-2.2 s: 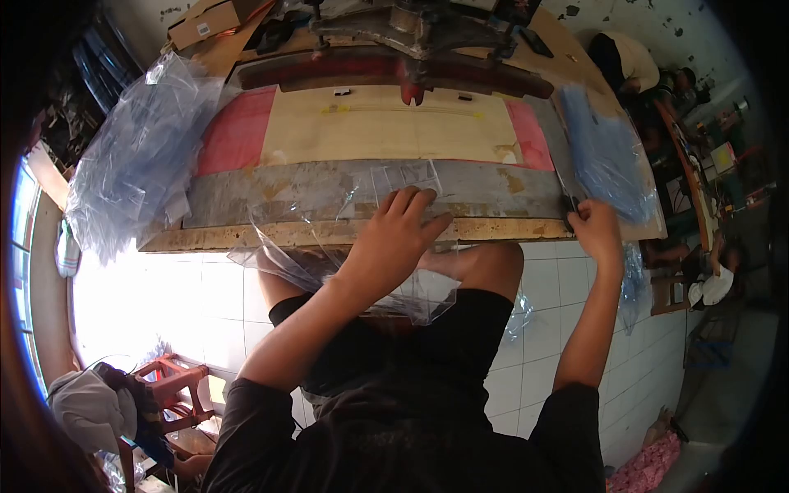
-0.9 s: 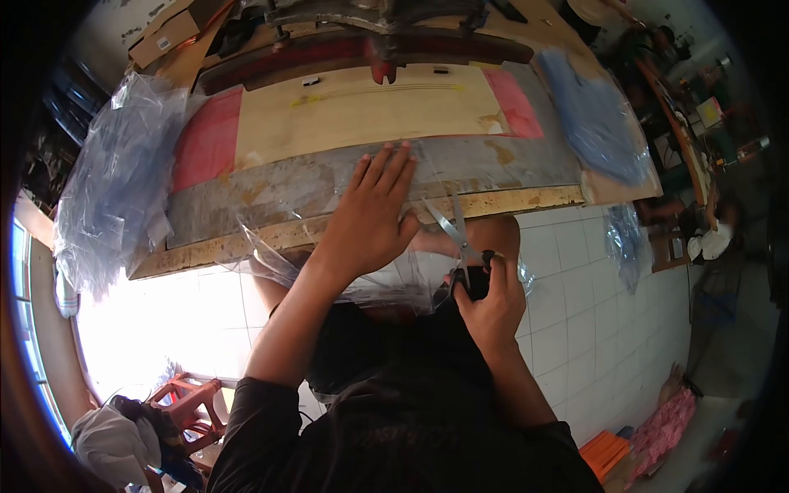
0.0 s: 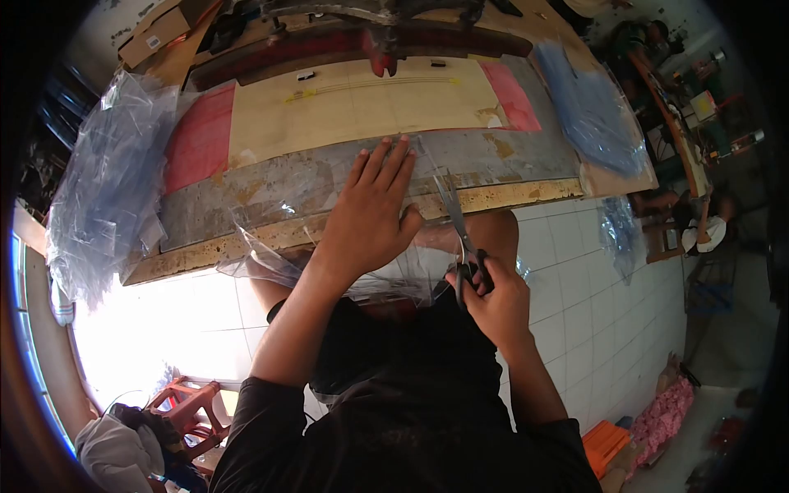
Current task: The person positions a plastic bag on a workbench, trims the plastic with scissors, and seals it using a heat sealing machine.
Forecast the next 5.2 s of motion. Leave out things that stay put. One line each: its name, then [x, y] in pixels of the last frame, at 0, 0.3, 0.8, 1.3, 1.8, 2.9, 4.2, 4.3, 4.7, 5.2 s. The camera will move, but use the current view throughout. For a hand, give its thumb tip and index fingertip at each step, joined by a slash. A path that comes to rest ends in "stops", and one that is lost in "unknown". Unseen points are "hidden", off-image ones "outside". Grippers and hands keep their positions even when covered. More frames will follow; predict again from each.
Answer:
black-handled scissors: [462, 234] [480, 259] [459, 249] [453, 249] [453, 250] [530, 214] [512, 163] [512, 158] [505, 144] [479, 247]
clear plastic bag: [343, 240] [343, 235] [345, 226] [354, 210] hidden [382, 258] [401, 294] [403, 294] [404, 298] [372, 276]
right hand: [459, 277]/[483, 265] [521, 277]/[464, 307] [497, 263]/[445, 272] [491, 265]/[431, 278] [487, 268]/[440, 287] [465, 244]/[487, 222] [463, 217]/[470, 198] [462, 204]/[467, 189] [461, 197]/[459, 187] [465, 305]/[479, 245]

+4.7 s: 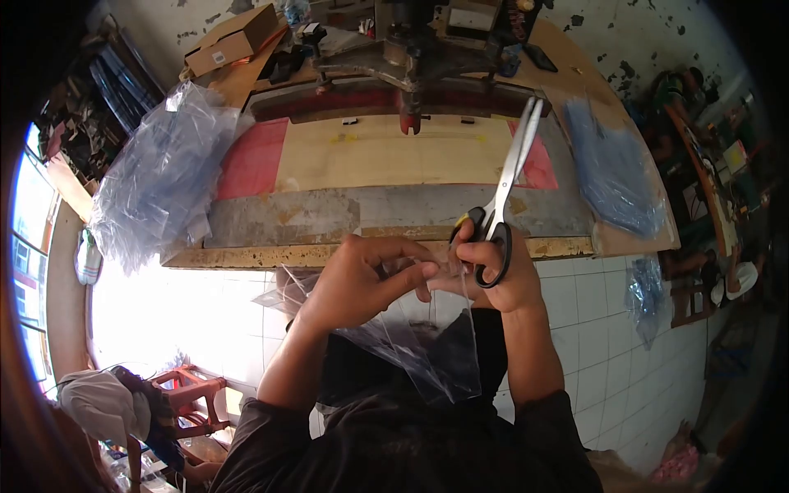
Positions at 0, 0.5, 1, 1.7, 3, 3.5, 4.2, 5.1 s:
black-handled scissors: [501, 201] [467, 289] [470, 285] [473, 283] [473, 274] [475, 273] [476, 276] [479, 278]
clear plastic bag: [394, 320] [368, 296] [369, 298] [369, 297] [373, 292] [372, 291] [375, 297] [376, 302]
left hand: [430, 267]/[426, 265] [380, 213]/[377, 216] [381, 211]/[380, 214] [379, 209]/[379, 213] [384, 216]/[385, 217] [385, 216]/[386, 216] [389, 230]/[389, 226] [399, 245]/[399, 235]
right hand: [456, 245]/[458, 236] [446, 336]/[470, 288] [452, 325]/[491, 294] [462, 313]/[492, 300] [464, 306]/[495, 290] [465, 308]/[498, 296] [479, 302]/[494, 291] [484, 305]/[494, 289]

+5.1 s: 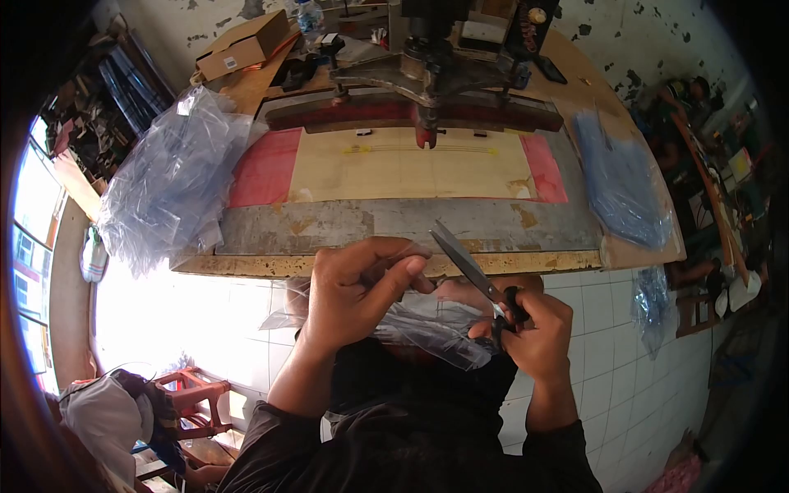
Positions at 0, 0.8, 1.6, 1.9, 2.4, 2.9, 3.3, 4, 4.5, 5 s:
black-handled scissors: [492, 292] [493, 292] [492, 290] [490, 289] [491, 288] [521, 273] [526, 262] [479, 280] [480, 281] [483, 286]
left hand: [418, 262]/[417, 251] [425, 272]/[430, 252] [427, 272]/[432, 253] [433, 281]/[440, 262] [432, 280]/[438, 264] [422, 255]/[425, 243] [413, 244]/[414, 231] [424, 271]/[422, 257] [425, 274]/[422, 255] [426, 277]/[426, 259]
right hand: [496, 319]/[507, 303] [478, 322]/[510, 308] [478, 319]/[508, 305] [471, 322]/[507, 303] [487, 313]/[504, 302] [482, 318]/[494, 296] [486, 306]/[489, 293] [462, 319]/[496, 286] [464, 318]/[500, 296] [469, 318]/[506, 301]

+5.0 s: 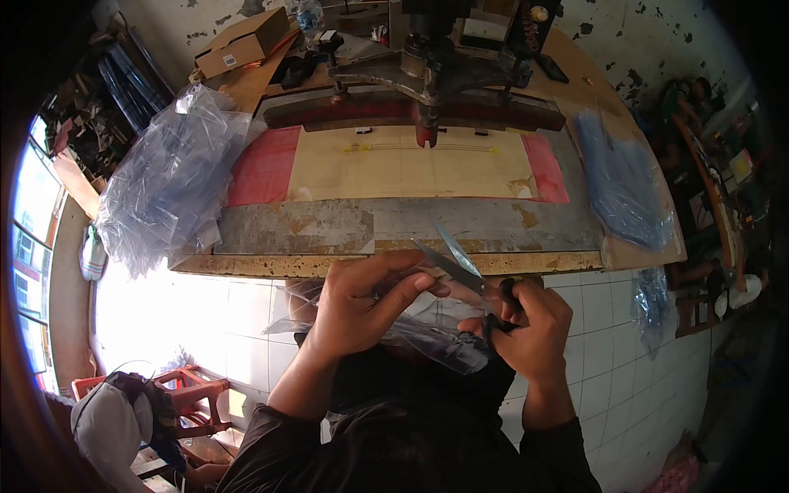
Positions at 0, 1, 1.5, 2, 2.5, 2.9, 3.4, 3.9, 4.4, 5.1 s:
black-handled scissors: [483, 287] [485, 289] [489, 290] [484, 290] [485, 291] [490, 288] [543, 239] [508, 215] stops
clear plastic bag: [401, 323] [403, 323] [405, 321] [408, 328] [406, 328] [405, 321] [409, 318] [405, 311] [415, 294] [410, 304]
left hand: [426, 279]/[426, 261] [427, 280]/[428, 262] [429, 279]/[432, 260] [425, 281]/[429, 272] [427, 281]/[432, 267] [428, 277]/[431, 258] [412, 249]/[413, 237] [393, 229]/[396, 224] [299, 209]/[310, 198] [286, 249]/[253, 209]
right hand: [469, 319]/[507, 303] [468, 322]/[508, 306] [490, 314]/[503, 296] [465, 329]/[511, 303] [465, 325]/[506, 305] [485, 311]/[508, 299] [522, 274]/[555, 249] [535, 231]/[529, 217] [492, 349]/[504, 296] [519, 330]/[535, 302]

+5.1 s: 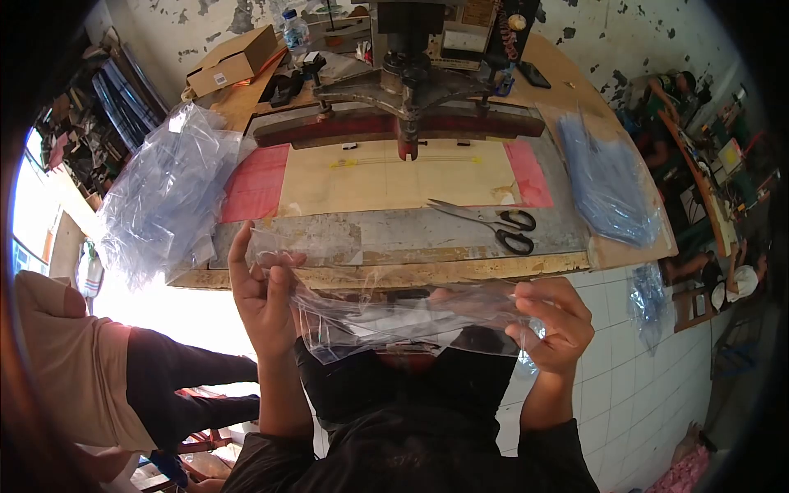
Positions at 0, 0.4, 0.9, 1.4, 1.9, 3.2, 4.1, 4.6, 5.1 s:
black-handled scissors: [489, 223] [489, 223] [487, 221] [543, 207] stops
clear plastic bag: [394, 308] [392, 307] [386, 285] [388, 291] [393, 292] [409, 232] [416, 221] [415, 221] [407, 224]
left hand: [277, 260]/[246, 223] [277, 261]/[249, 227] [291, 225]/[295, 216] [300, 237]/[294, 208] [303, 239]/[296, 210] [341, 203]/[347, 175] [338, 191]/[350, 169] [336, 193]/[350, 170] [332, 196]/[345, 171]
right hand: [502, 330]/[515, 301] [502, 326]/[513, 302] [494, 238]/[494, 207] [545, 213]/[552, 208] [532, 221]/[539, 206] [479, 185]/[468, 168] [491, 175]/[478, 164] stops

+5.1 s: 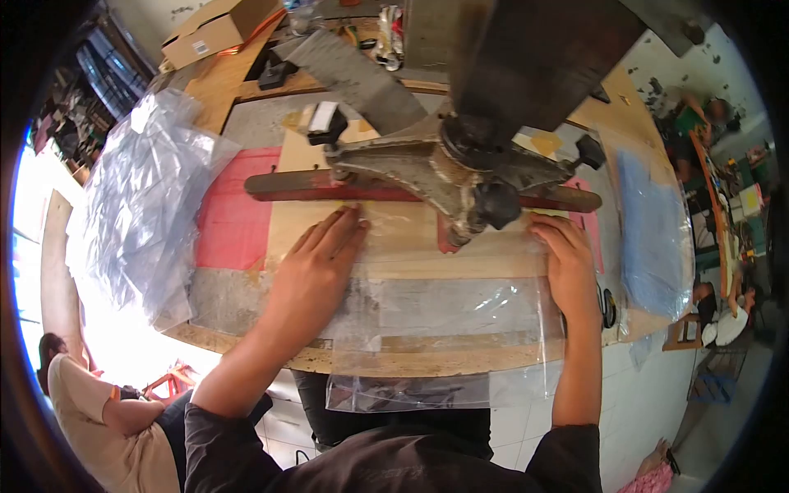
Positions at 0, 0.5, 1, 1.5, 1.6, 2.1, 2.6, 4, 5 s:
clear plastic bag: [441, 311] [439, 314] [440, 314] [451, 316] [449, 317] [454, 317] [454, 317] [448, 322] [439, 340]
left hand: [340, 260]/[360, 224] [341, 268]/[355, 227] [341, 264]/[358, 228] [344, 263]/[359, 232] [343, 264]/[359, 231] [345, 263]/[359, 233] [347, 260]/[362, 228] [329, 307]/[343, 277] [319, 329]/[326, 313]
right hand: [552, 245]/[539, 229] [552, 243]/[538, 229] [552, 245]/[537, 229] [553, 248]/[538, 232] [553, 247]/[539, 231] [551, 247]/[539, 232] [552, 247]/[540, 232] [553, 292]/[553, 265] [550, 321]/[555, 305]

